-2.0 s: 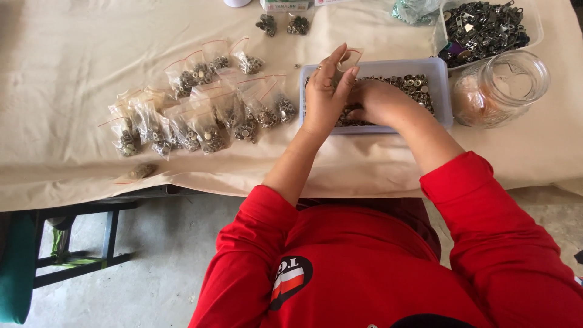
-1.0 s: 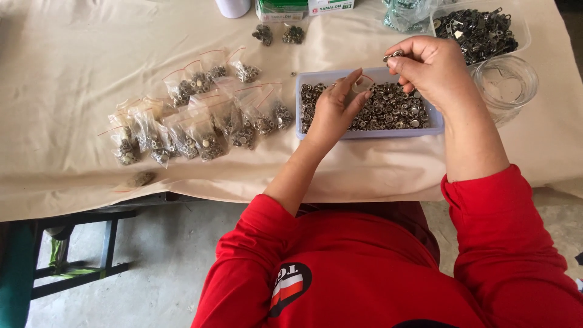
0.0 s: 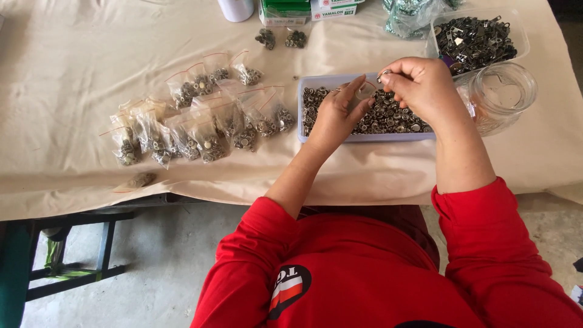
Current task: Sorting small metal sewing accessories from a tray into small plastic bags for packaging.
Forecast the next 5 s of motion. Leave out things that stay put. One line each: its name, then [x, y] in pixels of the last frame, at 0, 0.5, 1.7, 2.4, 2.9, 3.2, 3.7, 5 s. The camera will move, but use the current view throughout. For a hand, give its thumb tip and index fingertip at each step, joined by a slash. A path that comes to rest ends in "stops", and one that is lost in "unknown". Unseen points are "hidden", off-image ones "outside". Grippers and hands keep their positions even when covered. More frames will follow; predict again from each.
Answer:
small clear zip bag: [363, 93] [364, 93] [363, 94] [367, 90] [373, 112] [296, 89] [225, 60] [235, 72]
left hand: [370, 102]/[363, 76] [371, 102]/[363, 76] [369, 102]/[362, 77] [365, 97]/[367, 67] [375, 126]/[378, 109] [301, 96]/[305, 94] [221, 63]/[225, 61] [348, 206]/[358, 181]
right hand: [384, 78]/[380, 81] [380, 79]/[376, 77] [379, 80]/[378, 77] [384, 94]/[375, 89] [381, 101]/[381, 94] [422, 147]/[429, 119] [463, 187]/[467, 162] [500, 90]/[503, 100]

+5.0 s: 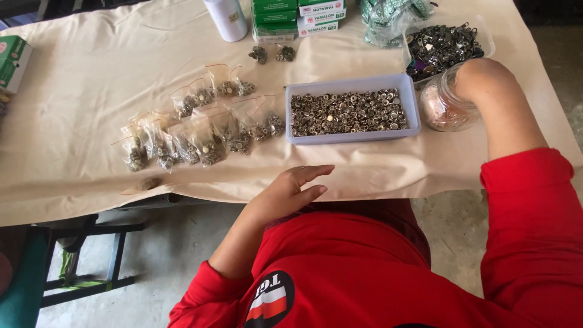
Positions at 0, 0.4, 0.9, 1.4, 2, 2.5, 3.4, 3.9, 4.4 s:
small clear zip bag: hidden [471, 79] [364, 134] [354, 140] [357, 143] [350, 145] [332, 176] [319, 189] [326, 160]
left hand: [323, 189]/[332, 168] [341, 184]/[350, 161] [371, 146]/[374, 117] [349, 137]/[350, 132] [356, 145]/[362, 142] [358, 148]/[351, 140] [337, 188]/[346, 167] [328, 199]/[344, 182] [329, 165]/[341, 149]
right hand: [464, 85]/[470, 95] [483, 65]/[483, 68] [371, 135]/[372, 134] [381, 129]/[380, 121] [367, 149]/[361, 125] [364, 147]/[357, 137] [340, 179]/[331, 173] [331, 185]/[319, 185] [334, 156]/[321, 152]

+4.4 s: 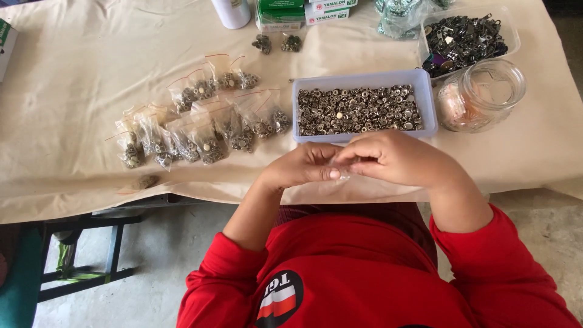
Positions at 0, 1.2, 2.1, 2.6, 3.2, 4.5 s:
small clear zip bag: [341, 171] [334, 89] [344, 99] [345, 101] stops
handful of metal snap buttons: hidden hidden [383, 98] [389, 98] [376, 84] [379, 93]
left hand: [344, 177]/[356, 157] [341, 98]/[332, 70] [352, 109]/[346, 81] [354, 111]/[347, 81] [353, 113]/[348, 84] [355, 113]/[349, 87]
right hand: [350, 168]/[336, 163] [371, 131]/[366, 97] [379, 89]/[378, 82] [381, 86]/[377, 79] [359, 93]/[356, 85] [371, 84]/[363, 80]

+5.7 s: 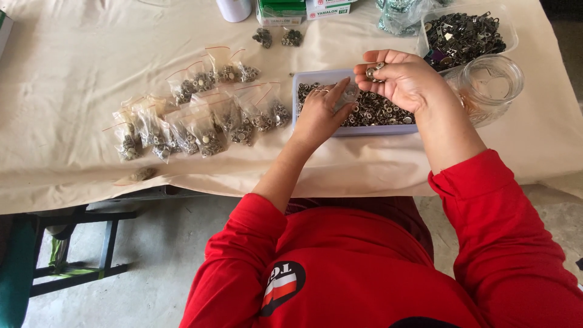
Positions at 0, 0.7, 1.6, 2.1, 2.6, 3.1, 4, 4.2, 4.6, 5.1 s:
handful of metal snap buttons: [374, 72] [376, 87] [377, 86] [376, 84] [375, 82] [380, 76] [371, 87] [368, 82] [365, 75] [360, 79]
right hand: [373, 75]/[366, 60] [358, 73]/[355, 72] [371, 77]/[357, 65] [360, 77]/[349, 68] [364, 68]/[357, 57] [377, 65]/[371, 60] [363, 79]/[353, 72] [363, 81]/[349, 73] [364, 70]/[356, 63] [364, 78]/[352, 70]

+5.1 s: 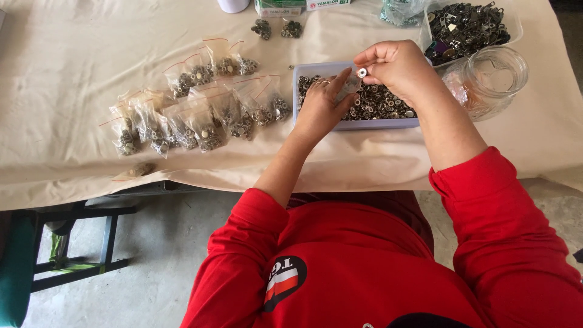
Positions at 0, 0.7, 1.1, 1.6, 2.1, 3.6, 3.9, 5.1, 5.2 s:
right hand: [367, 71]/[355, 63] [373, 70]/[352, 61] [372, 71]/[351, 59] [362, 63]/[344, 54] [372, 67]/[357, 60] [361, 77]/[362, 73] [358, 75]/[356, 71] stops

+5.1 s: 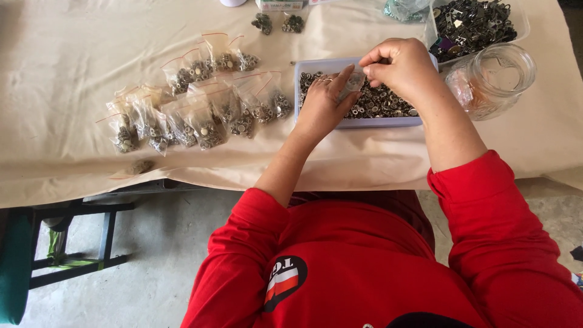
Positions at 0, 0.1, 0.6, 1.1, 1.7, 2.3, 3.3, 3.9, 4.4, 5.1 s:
right hand: [366, 70]/[361, 66] [366, 69]/[361, 64] [364, 73]/[356, 65] [368, 70]/[356, 67] [359, 72]/[354, 67] [376, 94]/[370, 88] [367, 69]/[363, 64] [366, 69]/[357, 66] [359, 75]/[352, 68] [364, 69]/[352, 65]

